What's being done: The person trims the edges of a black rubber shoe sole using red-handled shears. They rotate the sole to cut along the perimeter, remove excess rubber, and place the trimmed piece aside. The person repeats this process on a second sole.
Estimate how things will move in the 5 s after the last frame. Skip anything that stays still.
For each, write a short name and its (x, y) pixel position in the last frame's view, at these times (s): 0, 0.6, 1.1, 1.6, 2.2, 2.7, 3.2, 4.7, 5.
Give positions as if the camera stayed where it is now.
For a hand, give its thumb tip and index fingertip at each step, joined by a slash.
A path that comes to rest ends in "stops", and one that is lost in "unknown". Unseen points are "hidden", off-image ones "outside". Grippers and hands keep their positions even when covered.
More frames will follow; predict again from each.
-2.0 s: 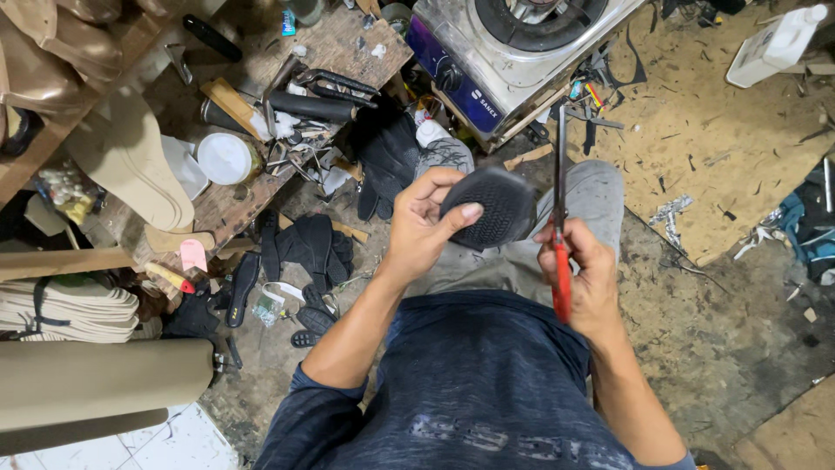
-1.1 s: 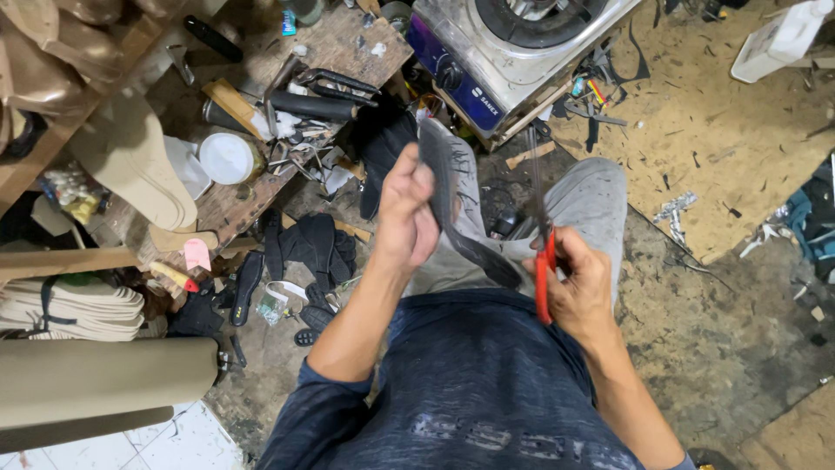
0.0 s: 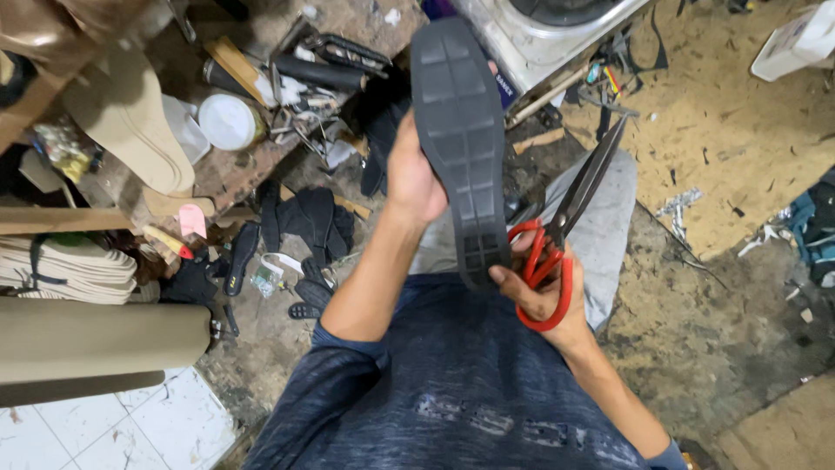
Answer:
red-handled shears: (557, 235) (596, 211) (647, 234) (672, 271) (709, 350) (718, 330) (572, 231) (551, 229) (555, 230)
black rubber shoe sole: (463, 150) (436, 207) (381, 130) (376, 144) (376, 144) (376, 144) hidden hidden hidden
black rubber shoe sole: hidden hidden hidden hidden (321, 215) (365, 230) (398, 185) (475, 172) (478, 173)
left hand: (424, 97)/(468, 73) (435, 187)/(438, 180) (397, 149)/(366, 144) (431, 180)/(421, 172) (343, 231)/(307, 232) (376, 228)/(384, 227) (396, 211)/(384, 172) (473, 163)/(470, 141) (473, 160)/(472, 136)
right hand: (494, 274)/(518, 253) (550, 237)/(556, 227) (608, 243)/(611, 241) (673, 247)/(660, 257) (721, 337)/(690, 339) (721, 314)/(691, 323) (545, 252)/(549, 259) (541, 258)/(590, 237) (544, 264)/(583, 239)

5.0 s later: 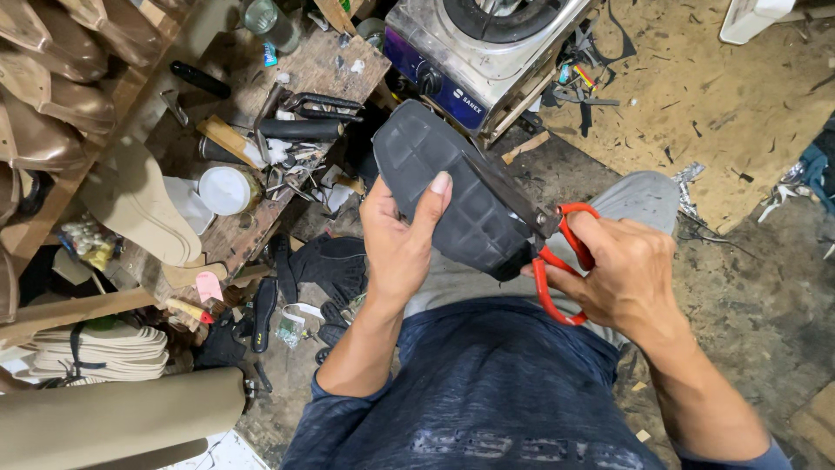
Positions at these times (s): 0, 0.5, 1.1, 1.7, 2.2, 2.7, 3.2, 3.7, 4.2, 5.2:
red-handled shears: (541, 232) (539, 237) (533, 231) (532, 222) (534, 220) (546, 221) (542, 216) (561, 231) (548, 227) (510, 221)
black rubber shoe sole: (450, 193) (443, 189) (446, 195) (461, 204) (458, 208) (442, 219) (446, 231) (417, 242) (420, 245) (368, 174)
left hand: (442, 182)/(437, 160) (436, 179)/(430, 149) (444, 189)/(438, 156) (463, 204)/(457, 170) (465, 208)/(458, 168) (447, 214)/(448, 166) (456, 230)/(456, 169) (428, 243)/(452, 182) (427, 249)/(448, 189) (426, 177)/(360, 127)
right hand: (539, 268)/(570, 236) (543, 277)/(571, 254) (527, 269)/(558, 241) (520, 263)/(557, 230) (521, 261)/(562, 233) (538, 265)/(579, 239) (534, 255)/(571, 223) (572, 274)/(609, 239) (558, 273)/(584, 228) (492, 261)/(531, 228)

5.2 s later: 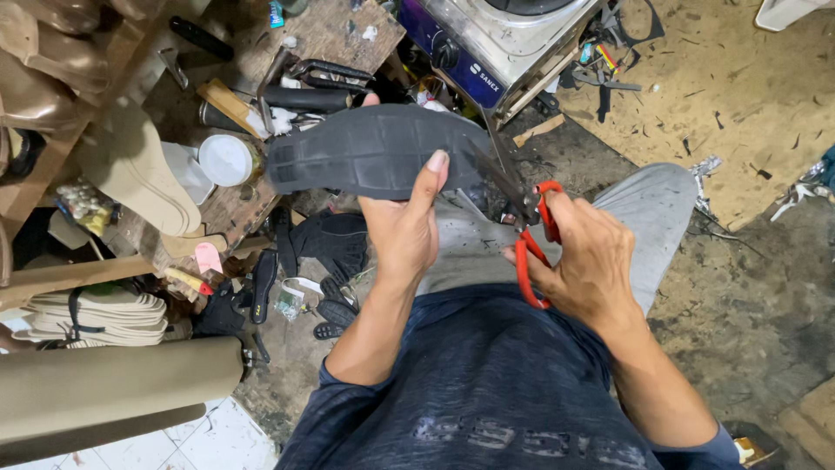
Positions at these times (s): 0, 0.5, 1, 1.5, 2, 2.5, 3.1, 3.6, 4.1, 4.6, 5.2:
black rubber shoe sole: (378, 153) (391, 152) (391, 132) (392, 140) (390, 138) (397, 148) (385, 135) (397, 133) stops
left hand: (440, 160)/(373, 101) (441, 165)/(383, 113) (430, 158)/(390, 117) (435, 166)/(393, 134) (432, 166)/(393, 128) (429, 170)/(401, 134) (426, 172)/(384, 118) (425, 161)/(390, 115) (420, 159)/(381, 116) (426, 163)/(388, 118) (419, 158)/(398, 125)
right hand: (502, 251)/(546, 219) (499, 242)/(543, 206) (513, 262)/(551, 240) (499, 253)/(544, 223) (513, 266)/(542, 235) (507, 258)/(541, 231) (516, 249)/(551, 239) (506, 266)/(544, 244) (502, 261)/(538, 224) (503, 260)/(543, 237) (507, 258)/(540, 232)

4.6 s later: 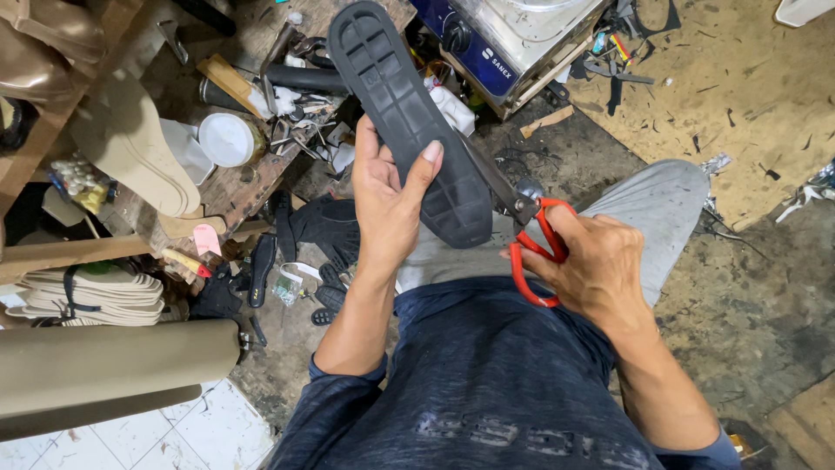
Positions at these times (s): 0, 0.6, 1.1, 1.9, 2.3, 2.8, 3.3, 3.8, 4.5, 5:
red-handled shears: (524, 211) (528, 210) (525, 210) (515, 211) (516, 208) (513, 198) (525, 199) (531, 204) (529, 228) (558, 218)
black rubber shoe sole: (410, 124) (409, 120) (423, 131) (426, 157) (435, 162) (461, 177) (439, 184) (426, 194) (404, 219) (336, 53)
left hand: (436, 150)/(398, 101) (429, 144)/(408, 109) (449, 166)/(394, 101) (418, 139)/(393, 116) (418, 139)/(389, 110) (451, 162)/(428, 126) (448, 170)/(440, 120) (439, 185)/(449, 136) (415, 219)/(442, 182) (311, 115)/(277, 83)
right hand: (509, 252)/(552, 230) (514, 251)/(548, 225) (517, 255)/(551, 222) (503, 254)/(540, 223) (504, 249)/(542, 222) (499, 233)/(538, 202) (504, 240)/(544, 208) (524, 248)/(557, 219) (537, 271)/(562, 235) (543, 243)/(571, 235)

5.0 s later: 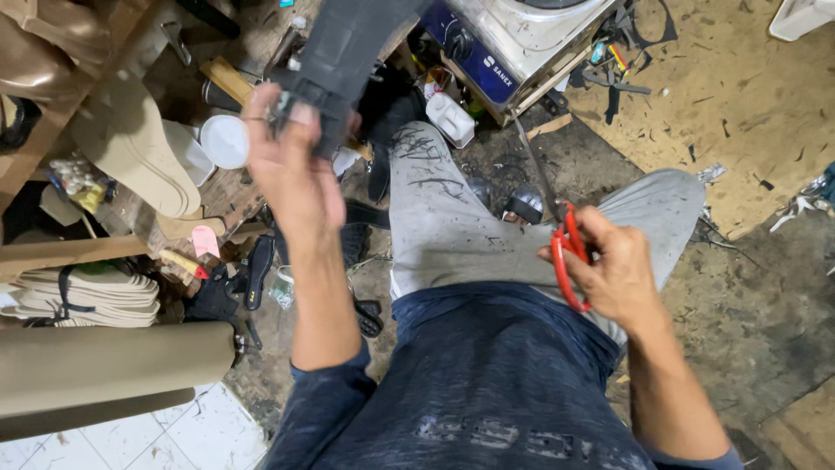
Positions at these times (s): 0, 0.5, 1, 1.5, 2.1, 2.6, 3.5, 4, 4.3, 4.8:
red-handled shears: (558, 225) (517, 212) (519, 212) (522, 215) (521, 217) (517, 213) (519, 215) (520, 216) (565, 221) (571, 212)
black rubber shoe sole: (342, 59) (367, 141) (380, 134) (388, 112) (406, 125) (395, 110) (413, 127) (419, 129) (384, 159) (348, 237)
left hand: (316, 120)/(282, 87) (444, 161)/(382, 103) (432, 165)/(368, 101) (433, 168)/(404, 112) (429, 162)/(416, 120) (442, 179)/(413, 116) (436, 170)/(405, 119) (440, 172)/(410, 120) (387, 169)/(374, 142) (342, 229)/(342, 222)
right hand: (544, 249)/(571, 242) (496, 251)/(538, 219) (501, 252)/(539, 221) (511, 256)/(545, 231) (511, 257)/(547, 229) (507, 255)/(537, 220) (510, 251)/(546, 230) (509, 257)/(541, 233) (547, 242)/(561, 230) (560, 235)/(564, 236)

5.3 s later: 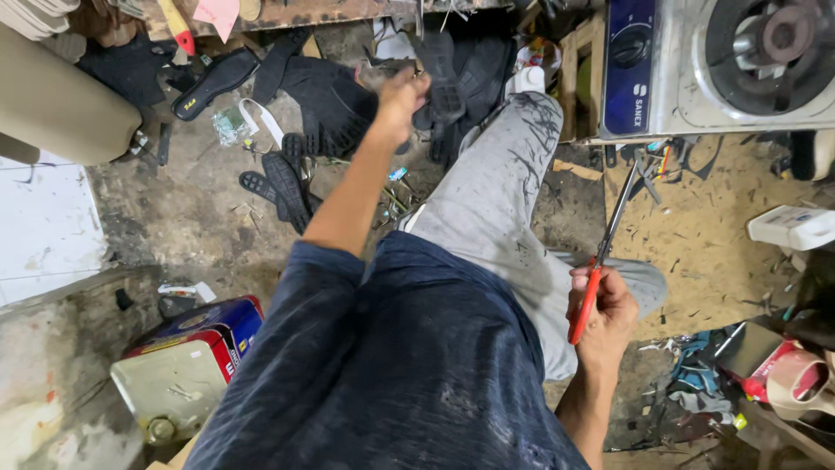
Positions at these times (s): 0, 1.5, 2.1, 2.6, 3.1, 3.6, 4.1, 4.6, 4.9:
red-handled shears: (599, 261) (553, 278) (530, 247) (571, 266) (588, 249) (583, 257) (587, 258) (591, 260) (599, 261)
black rubber shoe sole: (440, 76) (471, 86) hidden hidden hidden hidden hidden hidden hidden
black rubber shoe sole: hidden (416, 115) (458, 119) (569, 120) (580, 179) (569, 181) (568, 194) (565, 203) (563, 213)
left hand: (430, 69)/(425, 59) (416, 125)/(414, 93) (463, 138)/(464, 116) (563, 143)/(575, 109) (576, 193)/(587, 160) (569, 188)/(584, 157) (567, 207)/(585, 176) (559, 214)/(584, 180) (560, 221)/(589, 188)
right hand: (577, 275)/(576, 276) (538, 285)/(535, 288) (509, 267)/(516, 267) (542, 285)/(577, 281) (552, 269)/(600, 273) (547, 278)/(591, 273) (550, 276)/(594, 271) (554, 276)/(597, 284) (567, 276)/(604, 276)

